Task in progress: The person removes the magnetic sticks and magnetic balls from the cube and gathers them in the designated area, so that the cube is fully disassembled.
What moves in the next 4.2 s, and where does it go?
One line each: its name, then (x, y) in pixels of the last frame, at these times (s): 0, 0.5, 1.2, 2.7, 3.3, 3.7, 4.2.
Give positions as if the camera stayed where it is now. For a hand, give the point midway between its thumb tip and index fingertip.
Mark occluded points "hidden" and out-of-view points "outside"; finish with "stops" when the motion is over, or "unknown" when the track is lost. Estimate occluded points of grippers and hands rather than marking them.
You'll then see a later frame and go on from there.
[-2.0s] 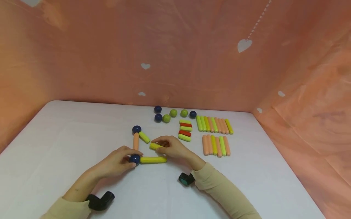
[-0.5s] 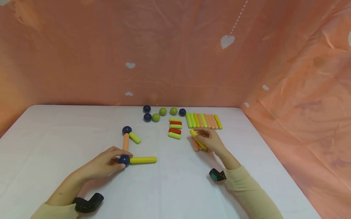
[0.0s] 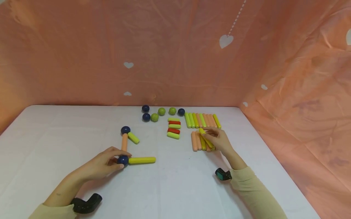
long yellow magnetic stick: (206, 138) (217, 137) (219, 141) stops
right hand: (201, 131) (213, 130) (218, 133) (160, 124) (143, 129) (132, 133) (128, 135)

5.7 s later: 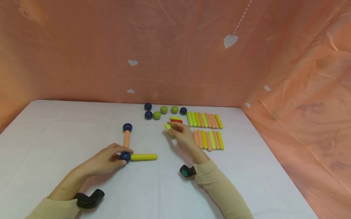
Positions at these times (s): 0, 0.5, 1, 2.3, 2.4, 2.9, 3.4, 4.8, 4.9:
short lime-green magnetic stick: (169, 129) (176, 135) (182, 132) (177, 131) stops
long yellow magnetic stick: (144, 157) (144, 157) (144, 157) (144, 157) (145, 158) (158, 155) (181, 141) (225, 137) (225, 138)
long peach magnetic stick: (127, 140) (127, 140) (127, 140) (127, 140) (127, 140) (127, 140) (126, 140) (125, 147) (126, 149)
dark blue magnetic ball: (125, 157) (125, 157) (125, 157) (126, 157) (126, 157) (128, 157) (129, 157) (138, 156) (141, 155)
dark blue magnetic ball: (127, 128) (127, 128) (127, 128) (127, 128) (127, 128) (127, 127) (123, 128) (111, 136) (110, 138)
left hand: (127, 159) (127, 159) (127, 159) (128, 158) (128, 158) (130, 158) (130, 156) (120, 146) (120, 147)
right hand: (166, 127) (172, 135) (176, 134) (145, 159) (144, 160) (157, 157) (181, 145) (223, 138) (223, 139)

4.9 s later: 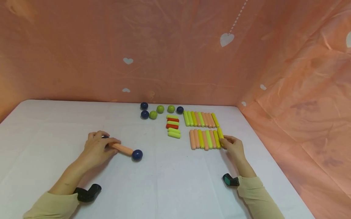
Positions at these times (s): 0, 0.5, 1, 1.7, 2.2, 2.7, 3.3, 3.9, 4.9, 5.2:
long peach magnetic stick: (122, 149) (128, 148) (132, 149) (137, 149) (139, 149) (139, 149) (138, 152) (137, 151) (141, 151) (144, 150)
dark blue magnetic ball: (137, 155) (146, 150) (150, 148) (155, 148) (156, 148) (156, 147) (155, 139) (149, 123) stops
dark blue magnetic ball: (105, 138) (109, 148) (113, 149) (119, 150) (120, 150) (120, 150) (119, 151) (118, 151) (122, 151) (126, 151)
left hand: (116, 147) (119, 149) (122, 150) (127, 151) (128, 150) (128, 150) (128, 153) (121, 151) (124, 151) (127, 151)
right hand: (219, 138) (215, 133) (194, 132) (171, 137) (154, 145) (147, 149) (148, 139) (146, 122) (145, 132) (142, 150)

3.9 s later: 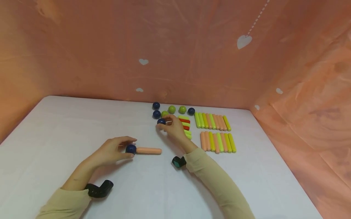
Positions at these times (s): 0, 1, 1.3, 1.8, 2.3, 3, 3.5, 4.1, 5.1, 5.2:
long peach magnetic stick: (149, 151) (153, 150) (156, 150) (157, 151) (164, 151) (190, 137) (209, 134) (229, 134) (236, 143) (236, 143)
dark blue magnetic ball: (131, 150) (135, 150) (138, 149) stops
right hand: (158, 122) (157, 132) (154, 149) (155, 152) (162, 151) (187, 138) (207, 133) (227, 134) (235, 141) (235, 138)

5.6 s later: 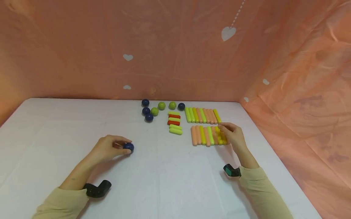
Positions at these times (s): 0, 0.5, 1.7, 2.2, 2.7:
dark blue magnetic ball: (128, 148) (129, 148) (147, 148) stops
left hand: (129, 148) (129, 148) (148, 148) (133, 147) (123, 146)
right hand: (217, 125) (193, 126) (174, 139) (155, 143) (144, 148)

